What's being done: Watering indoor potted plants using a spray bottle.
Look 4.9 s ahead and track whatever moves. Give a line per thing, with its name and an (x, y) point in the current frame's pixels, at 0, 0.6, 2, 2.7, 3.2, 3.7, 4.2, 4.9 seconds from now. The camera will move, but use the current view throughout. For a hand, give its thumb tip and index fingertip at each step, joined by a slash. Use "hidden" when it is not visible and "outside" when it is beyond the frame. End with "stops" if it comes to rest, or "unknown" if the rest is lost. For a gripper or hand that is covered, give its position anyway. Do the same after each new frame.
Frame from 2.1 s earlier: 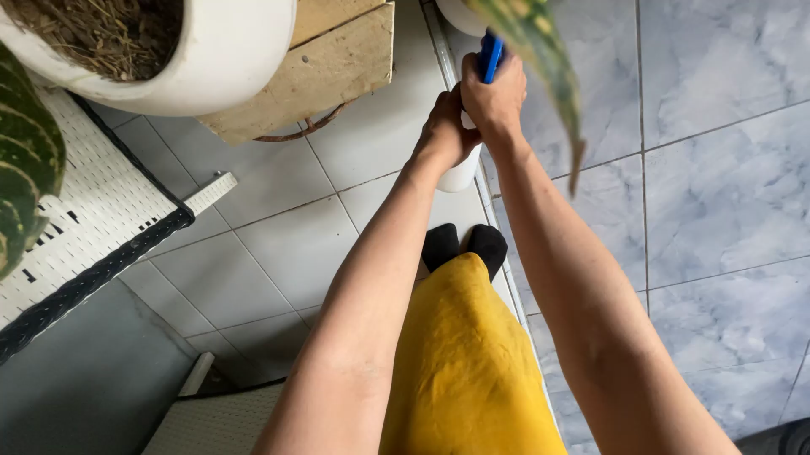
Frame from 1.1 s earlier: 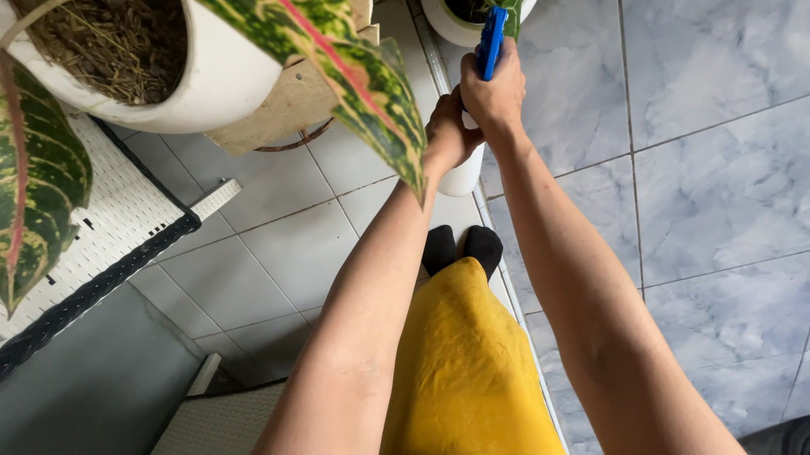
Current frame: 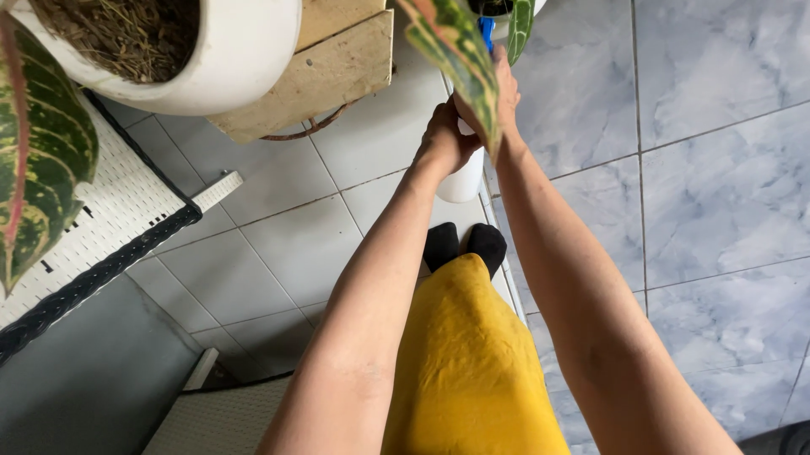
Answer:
white spray bottle with blue trigger head: (466, 128) (463, 129) (479, 128) (488, 120) (480, 117) (469, 114) stops
left hand: (492, 135)/(472, 94) (481, 140)/(464, 95) (502, 138)/(488, 92) (516, 130)/(498, 81) (509, 126)/(483, 81) (497, 119)/(470, 75) (493, 118)/(465, 71) (495, 119)/(477, 81)
right hand: (455, 66)/(479, 51) (462, 71)/(479, 59) (481, 65)/(499, 49) (489, 54)/(505, 40) (478, 50)/(496, 34) (461, 50)/(482, 27) (455, 50)/(477, 30) (461, 54)/(479, 35)

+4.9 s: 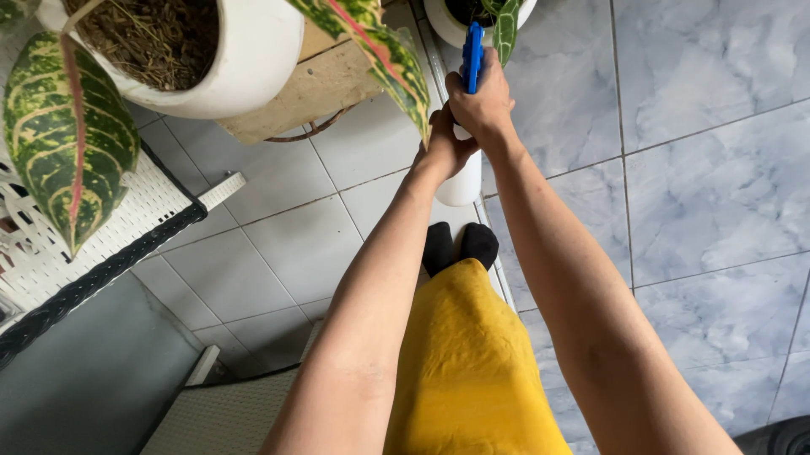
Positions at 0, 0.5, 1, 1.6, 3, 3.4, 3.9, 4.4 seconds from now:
white spray bottle with blue trigger head: (463, 133) (464, 137) (468, 140) (474, 140) (489, 143) (466, 123) (459, 121) (451, 123)
left hand: (488, 135)/(471, 100) (489, 140)/(471, 107) (494, 143)/(474, 110) (501, 143)/(480, 101) (510, 153)/(492, 114) (490, 129)/(472, 89) (486, 125)/(460, 92) (478, 131)/(449, 96)
right hand: (456, 77)/(472, 59) (458, 79)/(475, 58) (461, 84)/(479, 64) (473, 83)/(490, 69) (492, 85)/(509, 71) (463, 62)/(480, 45) (452, 63)/(467, 51) (441, 72)/(459, 56)

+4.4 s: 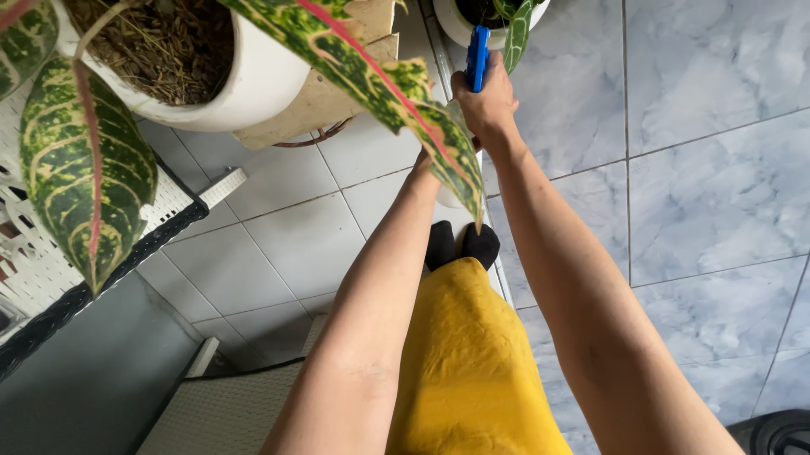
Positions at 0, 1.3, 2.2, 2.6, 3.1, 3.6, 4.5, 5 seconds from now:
white spray bottle with blue trigger head: (467, 130) (474, 138) (494, 143) (492, 138) (516, 116) outside outside outside
left hand: (495, 140)/(466, 102) (503, 140)/(483, 107) (519, 153)/(499, 109) (522, 149)/(500, 100) (550, 128)/(527, 77) outside outside outside
right hand: (459, 77)/(478, 60) (472, 81)/(488, 65) (500, 83)/(517, 67) (496, 75)/(513, 61) (525, 37)/(548, 21) outside outside outside

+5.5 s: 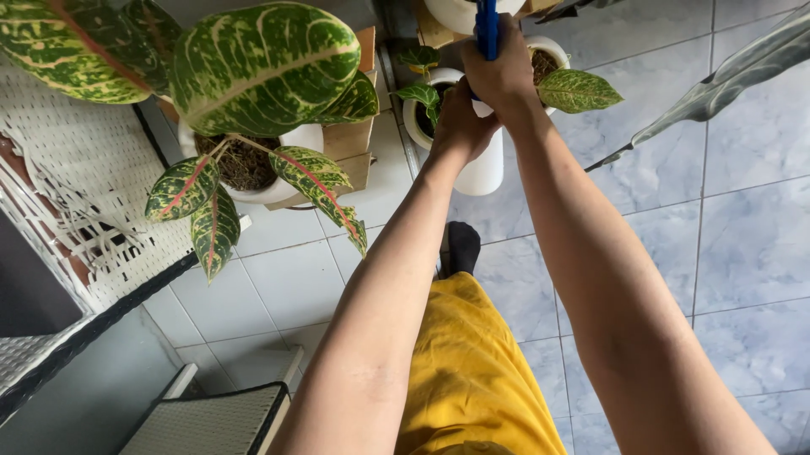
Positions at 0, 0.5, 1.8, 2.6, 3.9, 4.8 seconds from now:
white spray bottle with blue trigger head: (482, 110) (488, 106) (483, 107) (483, 106) (475, 88) (473, 75)
left hand: (516, 107)/(489, 79) (519, 108)/(492, 77) (514, 110)/(480, 73) (511, 110)/(483, 75) (426, 35)/(421, 28) (494, 98)/(488, 44)
right hand: (472, 42)/(484, 29) (488, 34)/(499, 24) (478, 33)/(491, 24) (481, 32)/(492, 26) (457, 12)/outside outside

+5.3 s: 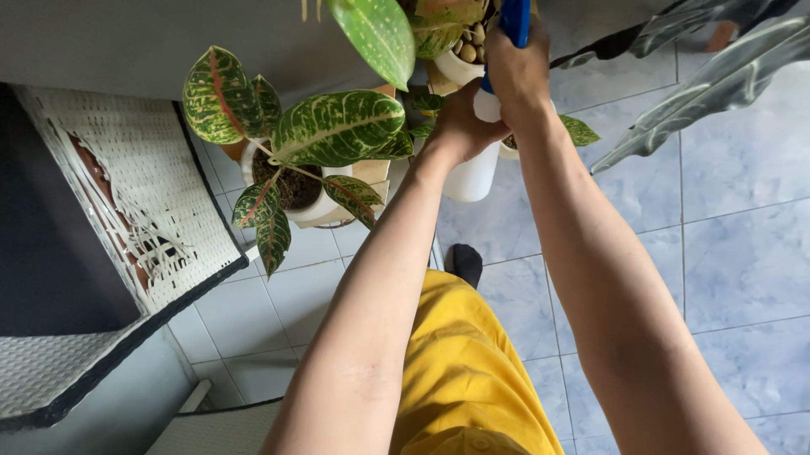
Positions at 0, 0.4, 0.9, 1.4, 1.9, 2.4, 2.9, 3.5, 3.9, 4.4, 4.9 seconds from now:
white spray bottle with blue trigger head: (487, 109) (500, 111) (502, 106) (500, 104) (503, 106) (510, 102) (512, 107) (495, 142) (481, 158) (469, 163) (450, 165)
left hand: (517, 123)/(496, 86) (525, 134)/(513, 92) (529, 129)/(515, 82) (527, 129)/(512, 78) (529, 131)/(517, 83) (539, 128)/(527, 82) (540, 139)/(527, 87) (518, 166)/(498, 115) (503, 176)/(481, 130) (497, 174)/(478, 145) (482, 169)/(447, 140)
right hand: (494, 30)/(496, 30) (518, 39)/(525, 31) (526, 30)/(532, 25) (525, 29)/(533, 24) (528, 29)/(534, 27) (542, 24)/(552, 16) (543, 34)/(551, 23) (508, 79)/(510, 72) (487, 99)/(489, 91) (462, 105)/(466, 102) (433, 112)/(438, 102)

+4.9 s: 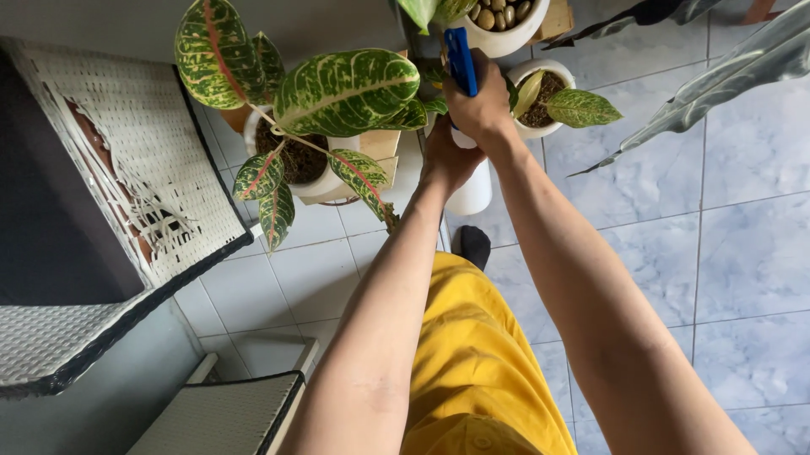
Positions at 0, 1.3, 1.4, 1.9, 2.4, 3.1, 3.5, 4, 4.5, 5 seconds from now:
left hand: (500, 140)/(462, 109) (504, 152)/(472, 106) (505, 151)/(476, 112) (506, 142)/(477, 106) (499, 141)/(465, 111) (504, 149)/(469, 113) (507, 153)/(479, 119) (506, 147)/(475, 114) (498, 144)/(461, 113) (498, 143)/(461, 109)
right hand: (448, 75)/(454, 64) (465, 81)/(469, 73) (468, 80)/(471, 76) (461, 73)/(467, 63) (445, 79)/(451, 61) (455, 85)/(463, 76) (468, 78)/(475, 79) (458, 83)/(463, 76) (440, 90)/(447, 74) (443, 91)/(448, 76)

